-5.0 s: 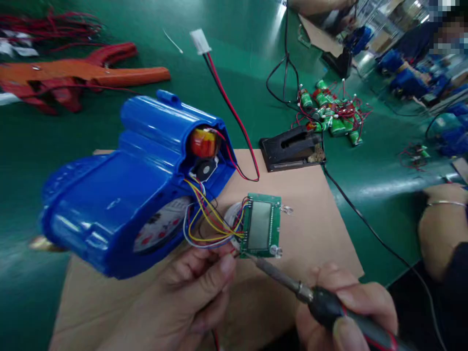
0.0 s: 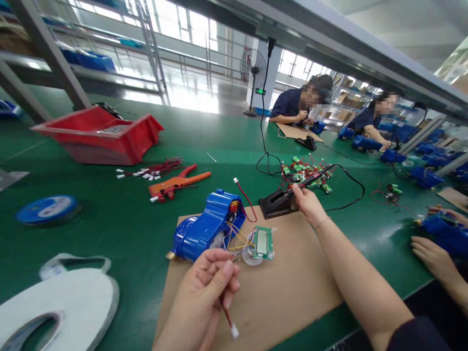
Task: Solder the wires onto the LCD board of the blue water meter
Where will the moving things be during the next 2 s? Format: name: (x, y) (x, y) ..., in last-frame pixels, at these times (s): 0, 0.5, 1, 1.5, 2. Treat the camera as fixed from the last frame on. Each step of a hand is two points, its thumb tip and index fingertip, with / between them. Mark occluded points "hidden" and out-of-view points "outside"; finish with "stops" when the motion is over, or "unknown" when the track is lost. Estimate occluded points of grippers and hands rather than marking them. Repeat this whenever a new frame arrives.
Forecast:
green LCD circuit board: (263, 242) (263, 242) (263, 242) (263, 239) (262, 228)
green battery with orange end and lead: (234, 207) (234, 207) (234, 207) (228, 204) (212, 194)

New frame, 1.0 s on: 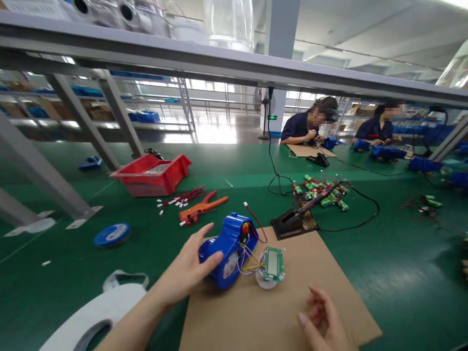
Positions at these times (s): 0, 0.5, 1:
green LCD circuit board: (273, 263) (276, 259) (272, 246)
green battery with orange end and lead: (245, 228) (245, 226) (228, 218)
left hand: (220, 246)/(212, 223) (226, 257)/(219, 236) (211, 255)/(206, 238)

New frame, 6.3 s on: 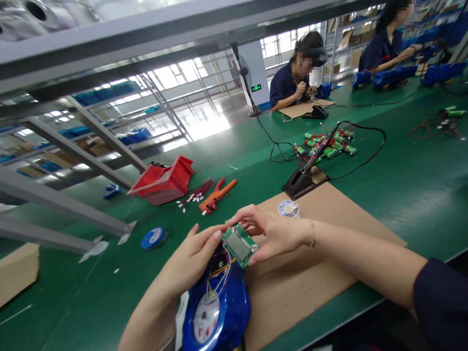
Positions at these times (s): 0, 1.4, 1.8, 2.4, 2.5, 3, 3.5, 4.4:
blue water meter: (216, 307) (238, 289) stops
green LCD circuit board: (239, 245) (237, 227) (236, 228) (236, 231) stops
black and red soldering iron: (320, 153) (328, 142) (337, 210) (303, 234) stops
left hand: (225, 237)/(226, 232) (227, 227)/(227, 236) unknown
right hand: (253, 277)/(236, 227) (319, 136)/(323, 148) (356, 193)/(337, 200) (311, 227)/(308, 227) stops

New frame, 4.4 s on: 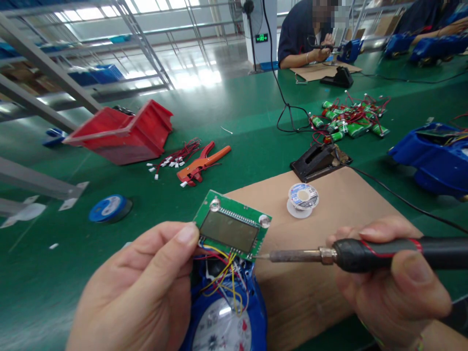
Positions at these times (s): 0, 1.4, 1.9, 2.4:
green LCD circuit board: (230, 227) (229, 229) (223, 228) (216, 227)
black and red soldering iron: (358, 254) (366, 251) (347, 160) (341, 127)
left hand: (195, 221)/(200, 218) (200, 231)/(194, 235) unknown

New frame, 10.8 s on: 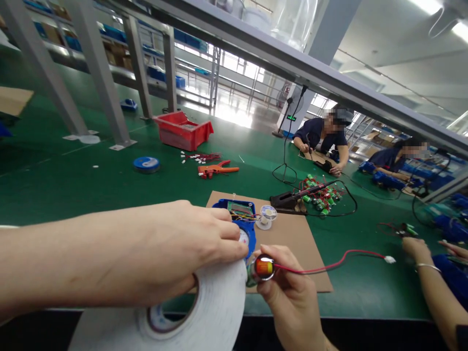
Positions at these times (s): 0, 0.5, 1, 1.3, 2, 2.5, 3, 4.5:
blue water meter: (238, 222) (238, 222) (238, 222) (238, 222) (238, 222) (219, 216) (218, 214) hidden
green battery with orange end and lead: (262, 268) (257, 270) (254, 269) (253, 292) (257, 216) (220, 200) (218, 209) (219, 207)
large white tape roll: hidden hidden (172, 317) (160, 321) (129, 219) stops
right hand: (261, 284)/(260, 253) (256, 288)/(254, 258) (251, 301)/(247, 262) (256, 322)/(244, 290) (276, 219)/(273, 202) (217, 198)/(225, 196) (208, 215)/(214, 212) (244, 214)/(238, 195)

